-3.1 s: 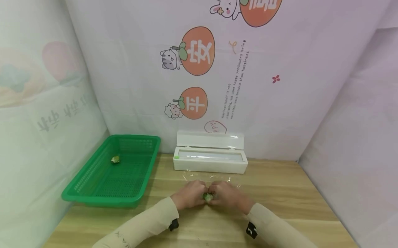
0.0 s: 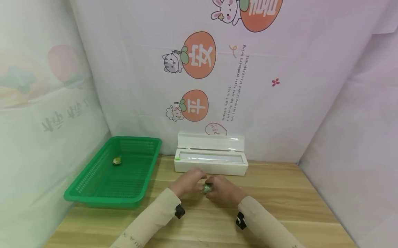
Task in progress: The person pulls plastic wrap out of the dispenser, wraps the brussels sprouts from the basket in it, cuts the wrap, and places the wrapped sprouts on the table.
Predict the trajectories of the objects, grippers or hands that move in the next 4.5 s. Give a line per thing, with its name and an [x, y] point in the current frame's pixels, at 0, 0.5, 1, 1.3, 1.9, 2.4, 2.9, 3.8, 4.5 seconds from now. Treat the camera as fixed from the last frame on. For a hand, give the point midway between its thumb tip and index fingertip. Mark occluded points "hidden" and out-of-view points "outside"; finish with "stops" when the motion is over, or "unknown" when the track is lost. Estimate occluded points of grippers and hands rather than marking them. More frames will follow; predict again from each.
brussels sprout: [207, 188] [208, 188] [206, 184] [204, 183] [199, 182] [197, 181] [198, 185] [215, 193] [220, 201]
piece of clear plastic wrap: [208, 188] [213, 187] [220, 184] [218, 183] [214, 183] [212, 182] [214, 182] [219, 192] [221, 202]
left hand: [209, 184] [210, 190] [211, 187] [208, 187] [204, 185] [203, 185] [203, 187] [220, 195] [225, 204]
right hand: [209, 192] [221, 185] [233, 182] [236, 181] [234, 183] [233, 183] [234, 179] [223, 186] [210, 194]

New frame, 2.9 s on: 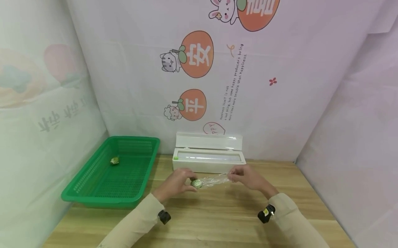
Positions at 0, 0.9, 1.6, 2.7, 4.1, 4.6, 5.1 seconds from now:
brussels sprout: [197, 184] [213, 192] [218, 200] [205, 185] [209, 186] [214, 181] [211, 182]
piece of clear plastic wrap: [212, 180] [217, 190] [220, 200] [205, 185] [202, 189] [207, 184] [210, 182]
left hand: [201, 186] [218, 194] [224, 203] [213, 186] [208, 196] [205, 184] [210, 186]
right hand: [232, 178] [221, 184] [208, 193] [207, 185] [213, 187] [217, 182] [215, 182]

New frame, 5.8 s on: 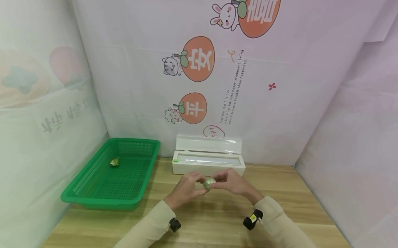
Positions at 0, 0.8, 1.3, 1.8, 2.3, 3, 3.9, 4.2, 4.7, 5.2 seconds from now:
brussels sprout: [209, 183] [211, 179] [218, 183] [214, 181] [210, 181] [201, 183] [202, 184] [204, 184] [207, 181] [206, 180]
piece of clear plastic wrap: [209, 183] [212, 179] [218, 183] [214, 181] [210, 183] [205, 183] hidden hidden hidden hidden
left hand: [211, 187] [213, 183] [220, 186] [216, 184] [212, 184] [205, 185] [204, 186] [206, 186] [209, 182] [212, 182]
right hand: [213, 183] [220, 174] [210, 177] [211, 175] [214, 178] [212, 180] [210, 184] [210, 184] [215, 182] [213, 182]

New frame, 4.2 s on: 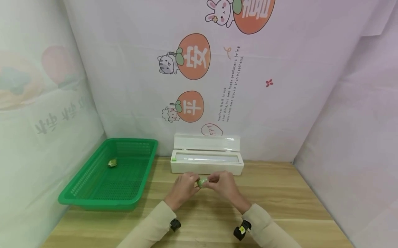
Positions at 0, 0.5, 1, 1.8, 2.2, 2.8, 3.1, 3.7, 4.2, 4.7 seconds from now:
brussels sprout: [203, 183] [205, 180] [205, 179] [207, 186] [210, 184] [217, 186] [224, 184] [247, 185] [255, 189] [256, 192]
left hand: [205, 184] [207, 180] [210, 181] [210, 187] [215, 185] [223, 188] [228, 186] [250, 186] [257, 192] [258, 195]
right hand: [209, 183] [213, 180] [212, 181] [214, 186] [216, 184] [225, 185] [231, 185] [253, 186] [261, 192] [261, 194]

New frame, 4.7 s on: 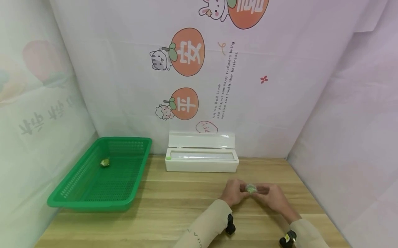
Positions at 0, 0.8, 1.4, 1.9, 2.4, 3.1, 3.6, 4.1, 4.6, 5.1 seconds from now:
left hand: [253, 192] [230, 181] [197, 169] [181, 161] [182, 160] [182, 163] [182, 159] [180, 158] [181, 154] [181, 153]
right hand: [256, 191] [258, 183] [245, 168] [234, 162] [231, 161] [231, 163] [231, 161] [231, 159] [232, 154] [234, 150]

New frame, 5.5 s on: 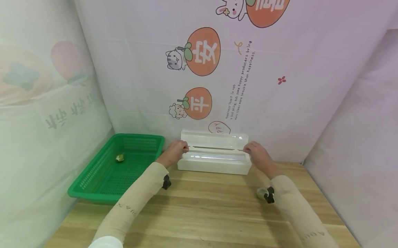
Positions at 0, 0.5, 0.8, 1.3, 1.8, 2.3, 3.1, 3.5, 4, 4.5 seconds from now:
sheet of clear plastic wrap: [216, 152] [217, 152] [217, 153] [219, 156] [217, 169] [215, 182] stops
left hand: [191, 152] [192, 153] [192, 151] [191, 158] [190, 180] [190, 197] [190, 198] [188, 196] [188, 193] [186, 193]
right hand: [249, 150] [251, 150] [254, 151] [259, 156] [259, 182] [255, 200] [248, 202] [253, 200] [247, 196] [247, 199]

